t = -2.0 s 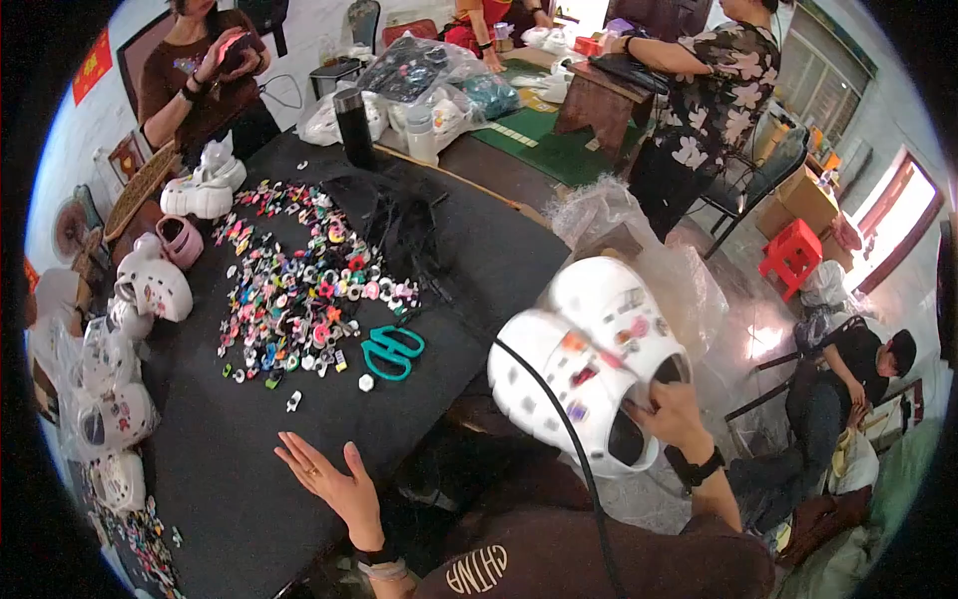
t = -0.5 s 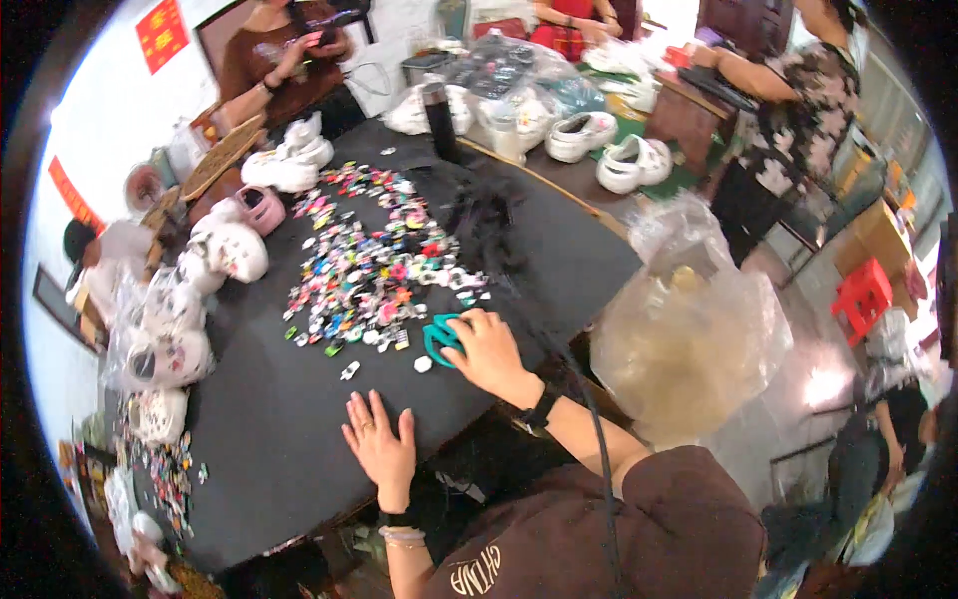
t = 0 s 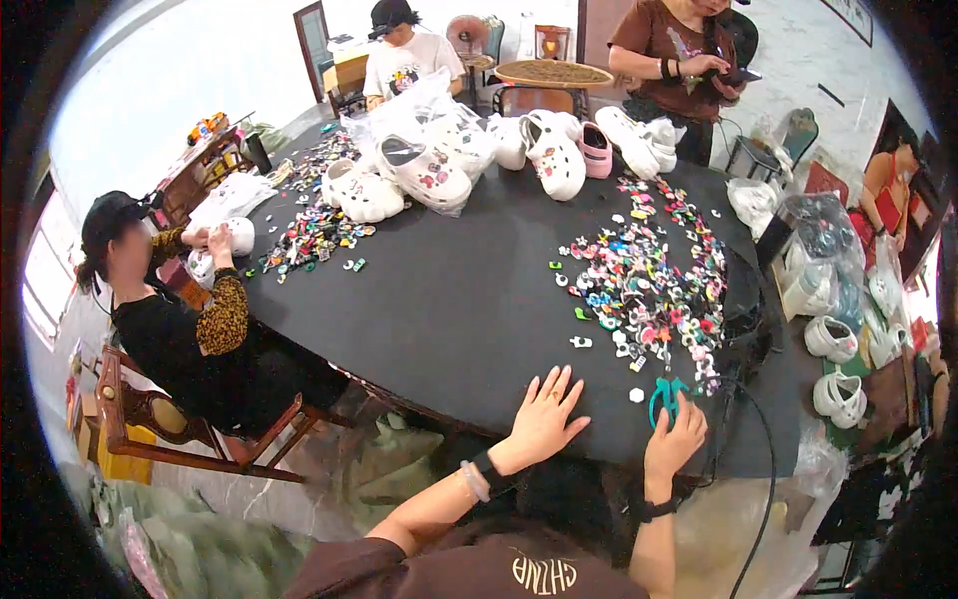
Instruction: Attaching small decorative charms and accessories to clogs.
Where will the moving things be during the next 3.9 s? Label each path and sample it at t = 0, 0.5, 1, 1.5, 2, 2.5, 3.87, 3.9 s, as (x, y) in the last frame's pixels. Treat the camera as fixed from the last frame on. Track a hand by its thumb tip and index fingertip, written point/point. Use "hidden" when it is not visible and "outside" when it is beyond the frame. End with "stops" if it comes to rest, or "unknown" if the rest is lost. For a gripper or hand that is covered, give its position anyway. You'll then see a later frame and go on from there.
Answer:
white clog with red and pink charms: (454, 145) (454, 145) (451, 150) (520, 198) (555, 265) (578, 311) (526, 351) (528, 356)
white clog with planet charm: (425, 172) (425, 172) (412, 181) (488, 233) (486, 252) (514, 331) (458, 424) (458, 430)
clear plastic shoe bag: (424, 142) (424, 142) (418, 157) (503, 219) (521, 270) (564, 323) (515, 391) (516, 396)
left hand: (586, 420)/(578, 380) (426, 179)/(385, 148) (380, 171)/(363, 158) (487, 157)/(503, 171) (452, 260)/(445, 205) (491, 307)/(497, 309) (383, 340)/(414, 341) (375, 345)/(405, 344)
right hand: (665, 411)/(681, 396) (659, 408)/(671, 396) (650, 415)/(686, 396) (660, 413)/(669, 400) (661, 409)/(670, 396) (667, 407)/(675, 396) (553, 448)/(544, 414) (552, 455)/(542, 421)

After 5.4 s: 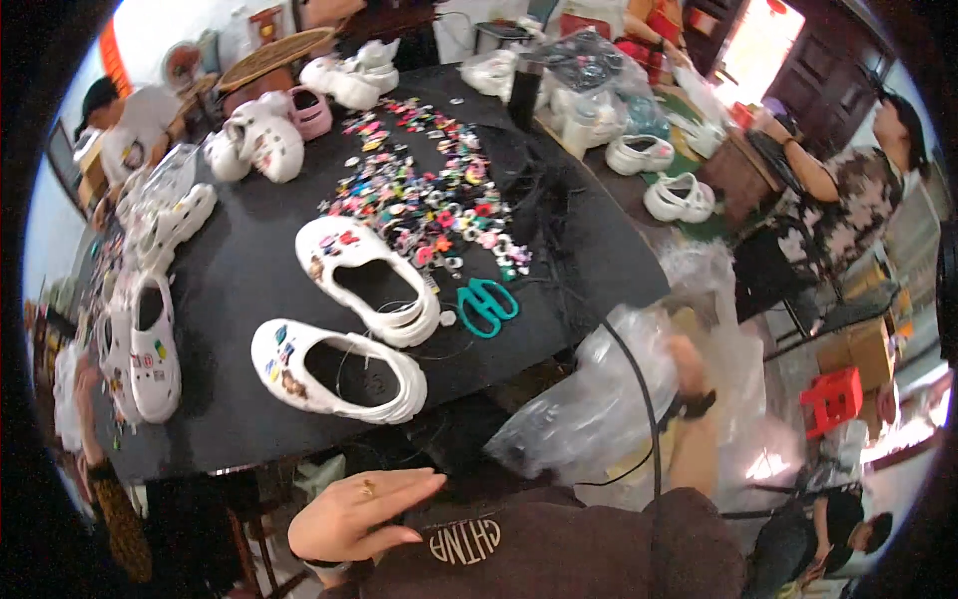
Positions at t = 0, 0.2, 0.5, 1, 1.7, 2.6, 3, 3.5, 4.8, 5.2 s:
clear plastic shoe bag: (591, 404) (683, 256) (718, 141) (652, 125) stops
teal-handled scissors: (484, 302) (484, 302) (484, 302) (484, 302) (480, 302) (486, 427) (453, 414) (508, 305) (497, 310) (497, 310)
left hand: (426, 540)/(439, 482) (416, 498)/(420, 442) (421, 492)/(421, 440) (371, 409)/(364, 385) (405, 390)/(377, 350) (402, 432)/(394, 426) (408, 432)/(401, 425) (340, 542)/(349, 541) (338, 424)/(333, 413) (385, 439)/(370, 411)
right hand: (652, 349)/(638, 339) (743, 245)/(741, 234) (722, 220)/(743, 208) (573, 311)/(572, 307) (493, 311)/(494, 280) (517, 453)/(478, 421) (477, 433)/(444, 413) (501, 323)/(506, 284) (575, 414)/(567, 412) (629, 359)/(628, 367)

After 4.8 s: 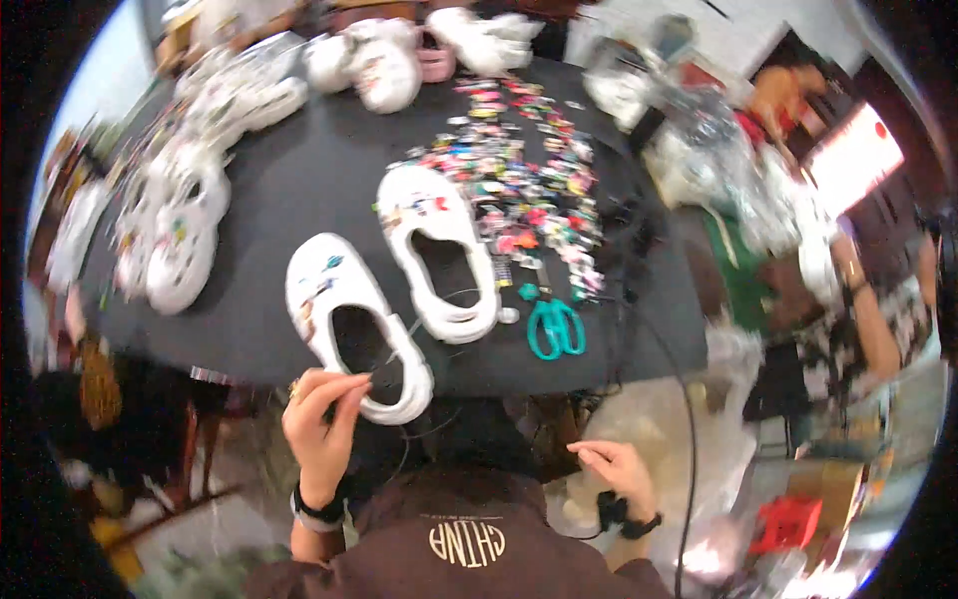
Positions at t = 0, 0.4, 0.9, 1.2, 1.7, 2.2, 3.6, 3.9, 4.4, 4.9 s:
white clog with red and pink charms: (437, 252) (437, 252) (437, 252) (437, 252) (436, 253) (438, 324) (447, 358) (448, 358) (442, 354) (461, 349)
white clog with planet charm: (356, 325) (354, 329) (351, 328) (346, 329) (356, 329) (329, 327) (314, 334) stops
brown bear charm: (391, 220) (391, 220) (392, 219) (392, 219) (393, 218) (397, 287) hidden hidden hidden (544, 380)
brown bear charm: (305, 319) (305, 319) (311, 299) (300, 325) (309, 318) (291, 292) (281, 294) stops
red, white and blue charm: (413, 206) (413, 206) (413, 206) (413, 206) (417, 210) (426, 286) hidden hidden hidden (473, 339)
left hand: (360, 389)/(360, 377) (397, 416)/(394, 384) (402, 405)/(393, 377) (400, 420)/(391, 386) (365, 374)/(308, 350) (297, 366)/(280, 336) (485, 397)/(494, 377) (484, 393)/(494, 380) (473, 384)/(483, 374) (429, 354)/(453, 336)
right hand: (584, 452)/(575, 447) (651, 418)/(645, 424) (585, 425)/(579, 424) (584, 448)/(582, 453) (482, 280)/(498, 251) (463, 387)/(489, 339) (495, 370)/(512, 351) (511, 369)/(514, 350) (507, 371)/(505, 350) (567, 364)/(547, 359)

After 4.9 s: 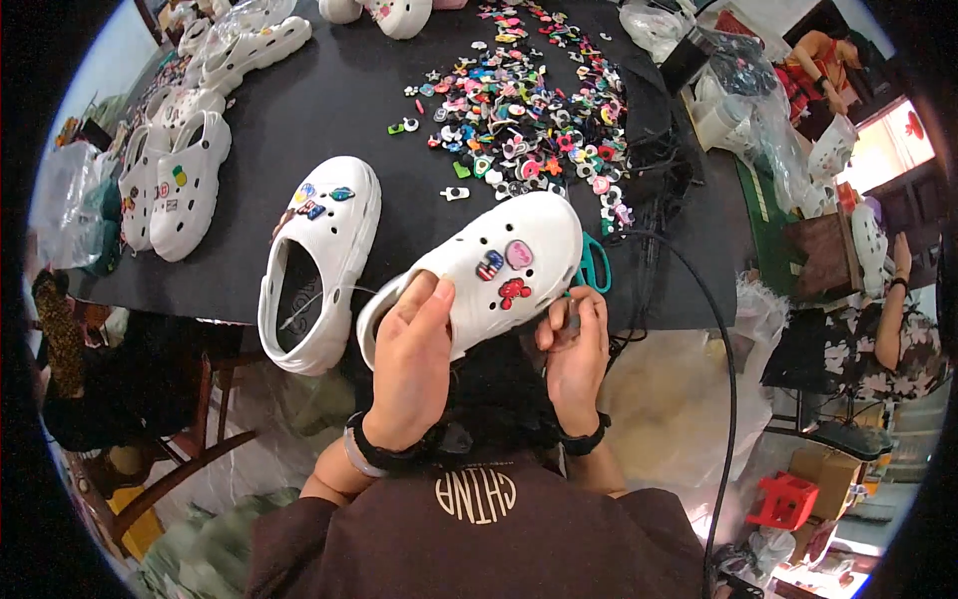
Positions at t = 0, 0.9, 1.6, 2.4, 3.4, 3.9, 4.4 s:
white clog with red and pink charms: (476, 277) (455, 276) (452, 282) (460, 290) (441, 280) (479, 266) (479, 266)
white clog with planet charm: (319, 261) (319, 261) (319, 261) (319, 261) (319, 261) (315, 242) (302, 186)
brown bear charm: (569, 317) hidden hidden hidden (564, 294) hidden hidden
red, white and blue charm: (489, 265) (462, 271) hidden hidden hidden hidden hidden
red, white and blue charm: (310, 210) (310, 210) (310, 210) (310, 210) (310, 210) (316, 225) (323, 243)
left hand: (438, 282)/(468, 262) (443, 292)/(468, 282) (463, 303)/(479, 306) (463, 319)/(477, 299) (445, 374)/(455, 317) (259, 225)/(298, 209) (356, 213)/(419, 233)
right hand: (593, 301)/(571, 293) (465, 300)/(474, 238) (468, 278)/(465, 256) (475, 322)/(462, 288) (584, 257)/(557, 277) (517, 287)/(503, 281) (398, 312)/(394, 302)

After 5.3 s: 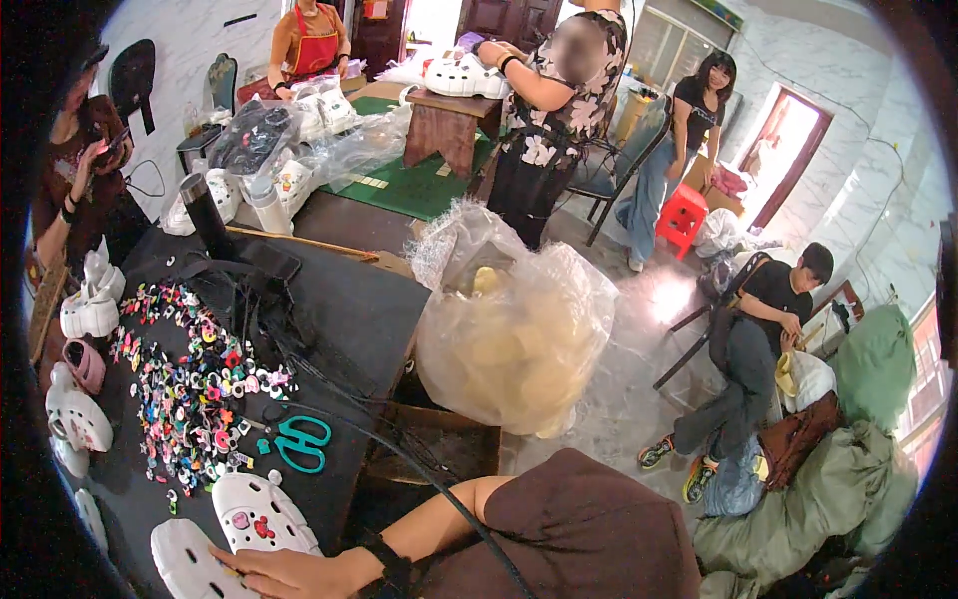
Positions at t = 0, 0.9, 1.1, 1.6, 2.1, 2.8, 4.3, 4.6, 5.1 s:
white clog with planet charm: (198, 565) (215, 584) (220, 585) (199, 587) (203, 576) (233, 595) outside stops
brown bear charm: hidden hidden hidden hidden hidden hidden (318, 469) (303, 469) (247, 438)
right hand: (250, 589)/(213, 553) (249, 593)/(244, 595) outside outside outside (259, 528)/(246, 526) (333, 458)/(295, 445) (312, 460)/(292, 451) (262, 438)/(235, 417)

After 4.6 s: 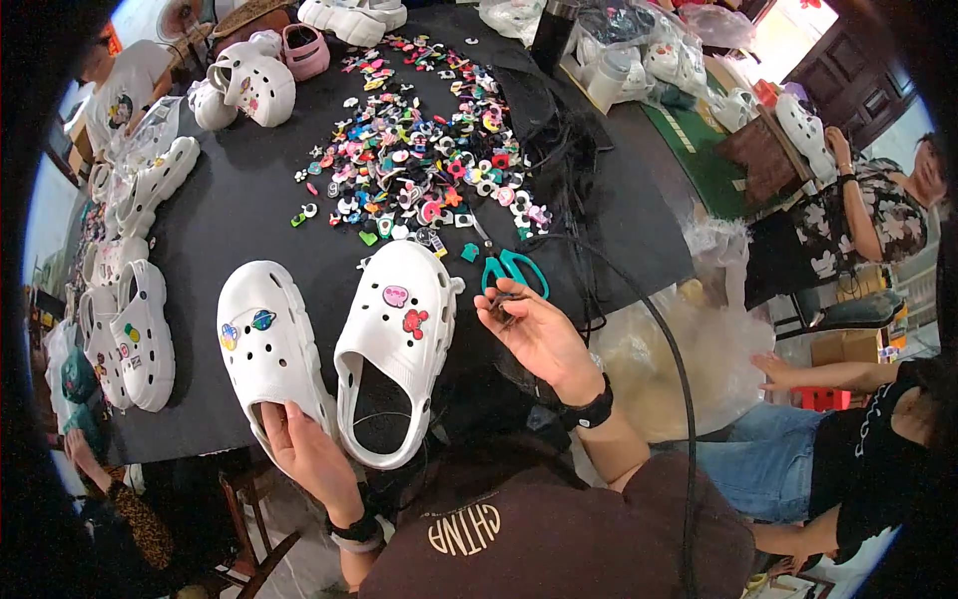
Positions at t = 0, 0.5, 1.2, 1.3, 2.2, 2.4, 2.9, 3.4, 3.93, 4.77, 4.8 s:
brown bear charm: (501, 305) (460, 232) (456, 208) stops
small pink charm: hidden hidden hidden hidden hidden hidden (507, 214) (483, 219) (463, 261) hidden hidden
left hand: (285, 407)/(265, 380) (290, 410)/(272, 385) (291, 413)/(275, 386) (292, 412)/(277, 383) (290, 412)/(270, 387) (295, 411)/(274, 388) (296, 411)/(282, 395) (277, 411)/(265, 394) (270, 419)/(270, 386) (263, 388)/(272, 371) (261, 386)/(269, 371)
right hand: (511, 304)/(501, 281) (472, 244)/(457, 206) (476, 197)/(471, 146) (484, 196)/(477, 154) (523, 238)/(515, 197) (542, 244)/(549, 210) (506, 239)/(509, 215) (479, 227)/(483, 204) (458, 272)/(458, 250) (485, 207)/(486, 200) (486, 207)/(484, 201)

